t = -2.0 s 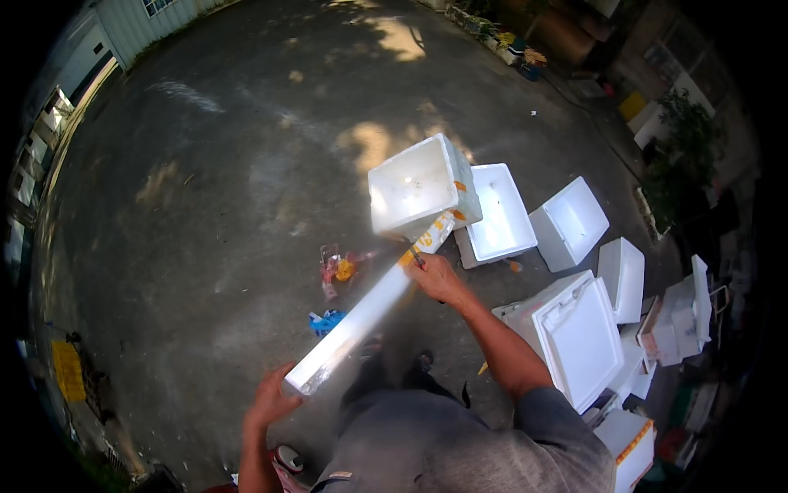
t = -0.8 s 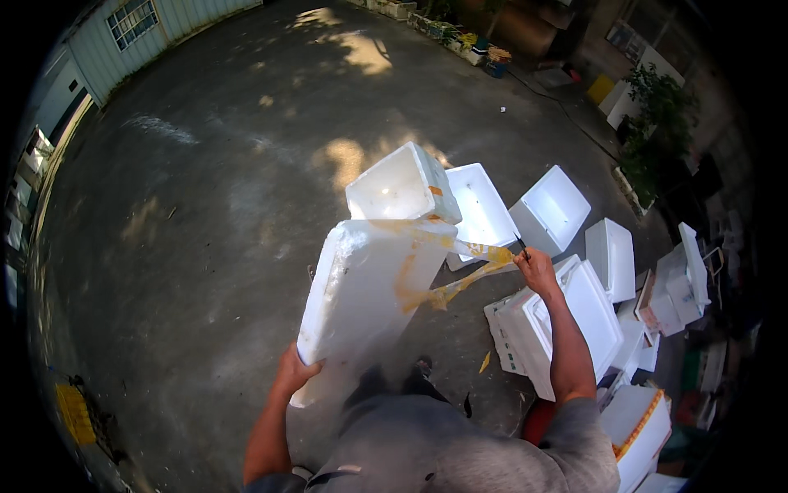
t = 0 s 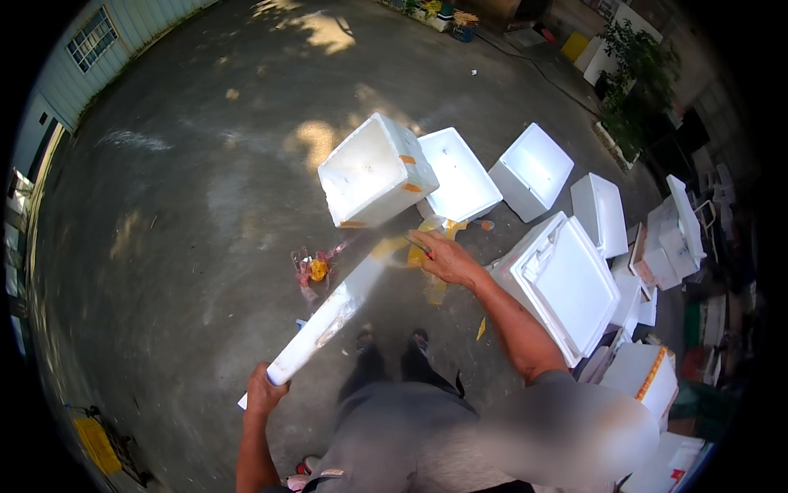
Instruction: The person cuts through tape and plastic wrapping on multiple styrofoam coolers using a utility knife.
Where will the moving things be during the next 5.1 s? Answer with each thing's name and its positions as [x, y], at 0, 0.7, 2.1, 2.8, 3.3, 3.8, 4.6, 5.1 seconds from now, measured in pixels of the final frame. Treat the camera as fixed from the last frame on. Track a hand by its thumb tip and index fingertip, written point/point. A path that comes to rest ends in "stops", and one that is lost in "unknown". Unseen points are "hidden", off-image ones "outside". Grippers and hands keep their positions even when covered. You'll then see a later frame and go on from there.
flat white styrofoam lid: [342, 308] [383, 295] [344, 277] [342, 274] [328, 258] [333, 271] [338, 270] [342, 272]
red and black utility knife: [421, 244] hidden [435, 287] [490, 260] [490, 234] [414, 191] [456, 208] [479, 219]
bunch of yellow packing tape: [433, 246] [433, 272] [443, 264] [460, 239] [474, 222] [412, 210] [423, 220] [451, 215]
left hand: [288, 382]/[275, 374] [359, 358]/[345, 321] [308, 341]/[301, 324] [295, 346]/[287, 332] [273, 346]/[260, 334] [285, 355]/[276, 341] [285, 354]/[277, 336] [279, 357]/[269, 342]
right hand: [421, 261]/[415, 232] [373, 316]/[380, 315] [406, 259]/[419, 277] [489, 236]/[484, 237] [480, 228]/[480, 210] [410, 205]/[419, 208] [418, 211]/[427, 216] [469, 203]/[470, 213]

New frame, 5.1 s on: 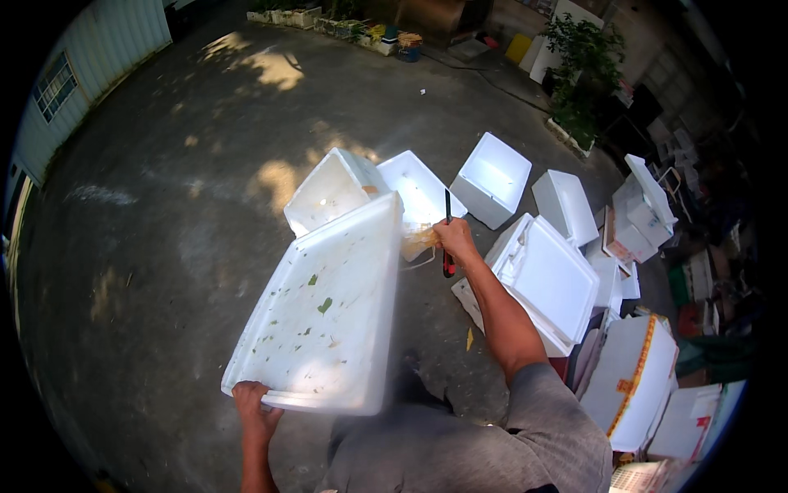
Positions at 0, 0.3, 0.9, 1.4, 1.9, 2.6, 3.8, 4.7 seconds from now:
flat white styrofoam lid: [325, 314] [332, 318] [453, 247] [427, 263] [307, 275] [254, 211] [353, 282] [455, 270]
red and black utility knife: [448, 240] [484, 223] [417, 294] [582, 279] [604, 285] [409, 346] [487, 324] [547, 330]
bunch of yellow packing tape: [420, 242] [455, 220] [439, 287] [553, 246] [570, 257] [397, 330] [347, 361] [291, 382]
left hand: [279, 405]/[267, 392] [262, 392]/[251, 380] [411, 311]/[395, 285] [374, 322]/[363, 303] [288, 329]/[272, 318] [220, 321]/[237, 308] [307, 334]/[317, 330] [278, 393]/[287, 394]
right hand: [436, 227]/[438, 236] [477, 209]/[475, 212] [392, 304]/[394, 306] [612, 252]/[608, 254] [627, 269]/[622, 264] [408, 334]/[403, 324] [482, 303]/[470, 300] [546, 312]/[545, 300]

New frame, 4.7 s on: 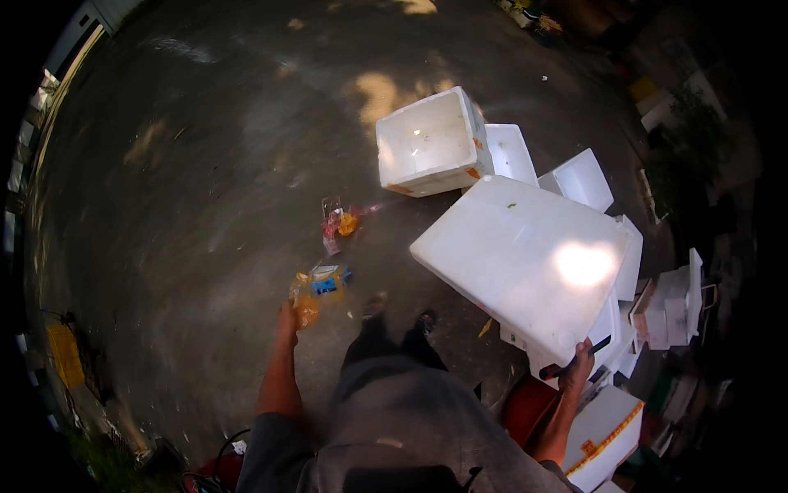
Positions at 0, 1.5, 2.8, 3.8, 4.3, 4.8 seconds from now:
flat white styrofoam lid: [523, 261] [565, 299] [568, 323] [574, 321] [568, 316] [571, 307]
red and black utility knife: [571, 361] [567, 389] [561, 354] [560, 339] [492, 346] [499, 344]
bunch of yellow packing tape: [310, 296] hidden [378, 257] stops
left hand: [291, 301]/[299, 305] [446, 227]/[432, 232] [532, 295]/[521, 286] [572, 323]/[584, 315] [574, 291]/[592, 291] [575, 284]/[597, 287]
right hand: [581, 345]/[582, 333] [556, 384]/[559, 372] [558, 347]/[565, 353] [559, 335]/[561, 344] [502, 347]/[494, 345] [506, 347]/[500, 346]

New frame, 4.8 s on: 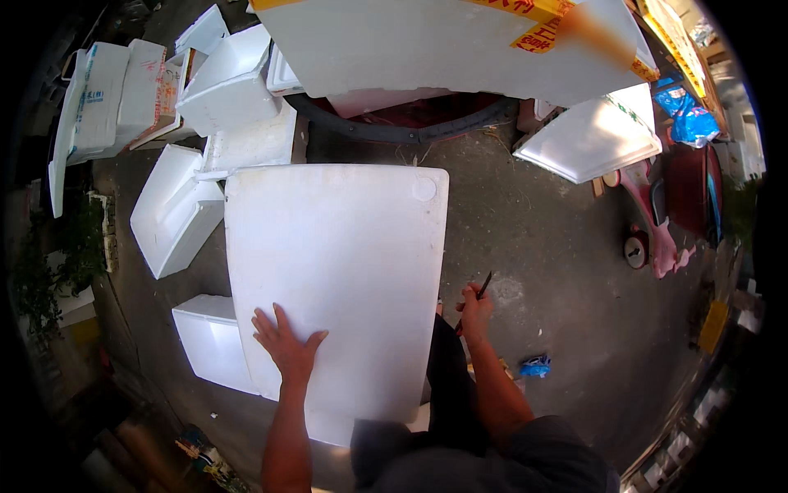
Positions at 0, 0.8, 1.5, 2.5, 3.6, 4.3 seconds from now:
flat white styrofoam lid: [335, 290] [382, 276] [432, 265] [483, 236] [151, 309] [194, 325]
red and black utility knife: [475, 301] [422, 276] [474, 265] hidden hidden hidden
plastic-wrapped styrofoam cooler with red stamps: hidden [297, 286] [319, 280] [359, 312] [196, 408] [195, 411]
strip of yellow and clear tape: hidden [332, 229] [358, 206] [378, 173] [174, 248] [199, 351]
left hand: [322, 334]/[273, 307] [254, 363]/[256, 355] [329, 330]/[339, 314] [353, 341]/[361, 326] [241, 430]/[240, 414] [258, 449]/[258, 439]
right hand: [468, 288]/[468, 286] [409, 298]/[426, 253] [459, 281]/[470, 235] [523, 238]/[518, 231] [261, 325]/[269, 325] [217, 316]/[226, 318]

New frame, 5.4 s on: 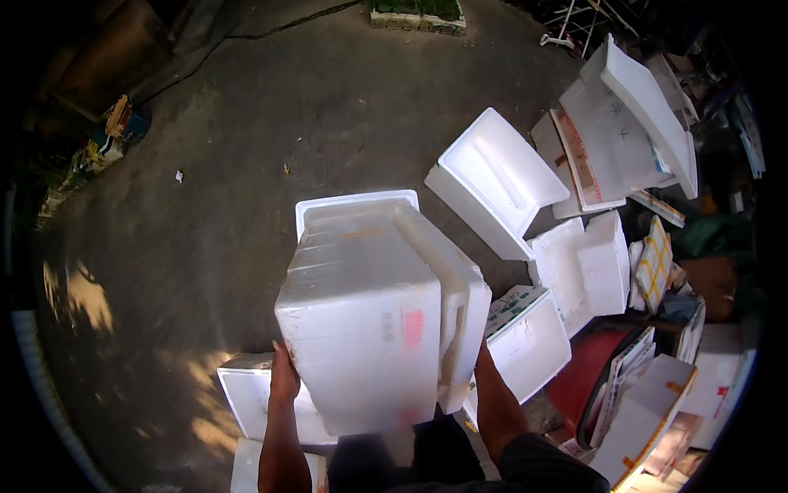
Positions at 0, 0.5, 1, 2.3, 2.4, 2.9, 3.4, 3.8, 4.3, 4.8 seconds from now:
flat white styrofoam lid: [462, 302] [455, 290] [451, 294] [435, 242] [434, 239] [435, 243] stops
red and black utility knife: hidden [485, 312] [473, 302] [341, 229] [348, 229] [345, 240] [399, 221] [353, 234] [335, 260] [337, 259]
plastic-wrapped styrofoam cooler with red stamps: [367, 318] [371, 311] [370, 311] [353, 293] [352, 292] [354, 295] [356, 296] stops
left hand: [282, 342]/[295, 333] [326, 345]/[316, 331] [320, 351]/[311, 335] [326, 376]/[308, 358] stops
right hand: [467, 313]/[458, 320] [477, 307]/[473, 319] [466, 308]/[470, 316] [350, 229]/[355, 228] [360, 227]/[363, 226] [357, 236]/[366, 233] [407, 216]/[412, 208] [360, 236]/[367, 233] [348, 251]/[350, 251] [351, 253]/[354, 254]

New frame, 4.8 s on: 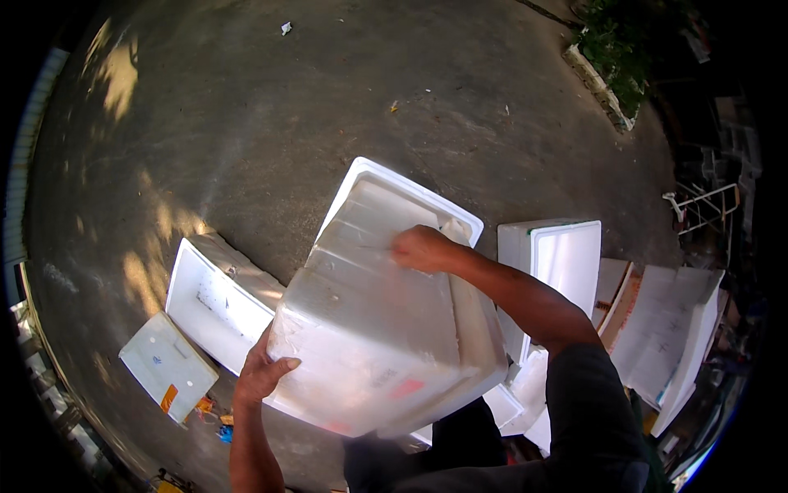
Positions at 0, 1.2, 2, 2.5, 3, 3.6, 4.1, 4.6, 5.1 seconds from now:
red and black utility knife: [384, 249] [529, 181] [478, 177] [376, 222] [420, 244] [375, 197] [444, 207] [402, 208] [399, 205]
plastic-wrapped styrofoam cooler with red stamps: [373, 316] [377, 313] [349, 328] [351, 336] [361, 327] [359, 324] [366, 319] [361, 325] [354, 327]
strip of yellow and clear tape: hidden [495, 189] [547, 145] hidden hidden hidden hidden hidden hidden
left hand: [300, 363]/[288, 320] [300, 364]/[288, 320] [344, 373]/[319, 326] [344, 377]/[318, 330] [349, 384]/[324, 339] [347, 396]/[319, 347] [348, 389]/[318, 341] [355, 392]/[324, 345] [358, 391]/[329, 345]
right hand: [402, 257]/[402, 258] [529, 191]/[533, 194] [454, 171]/[464, 171] [386, 230]/[394, 224] [432, 252]/[440, 245] [391, 201]/[394, 196] [449, 217]/[454, 215] [377, 208]/[388, 210] [376, 208]/[383, 207]

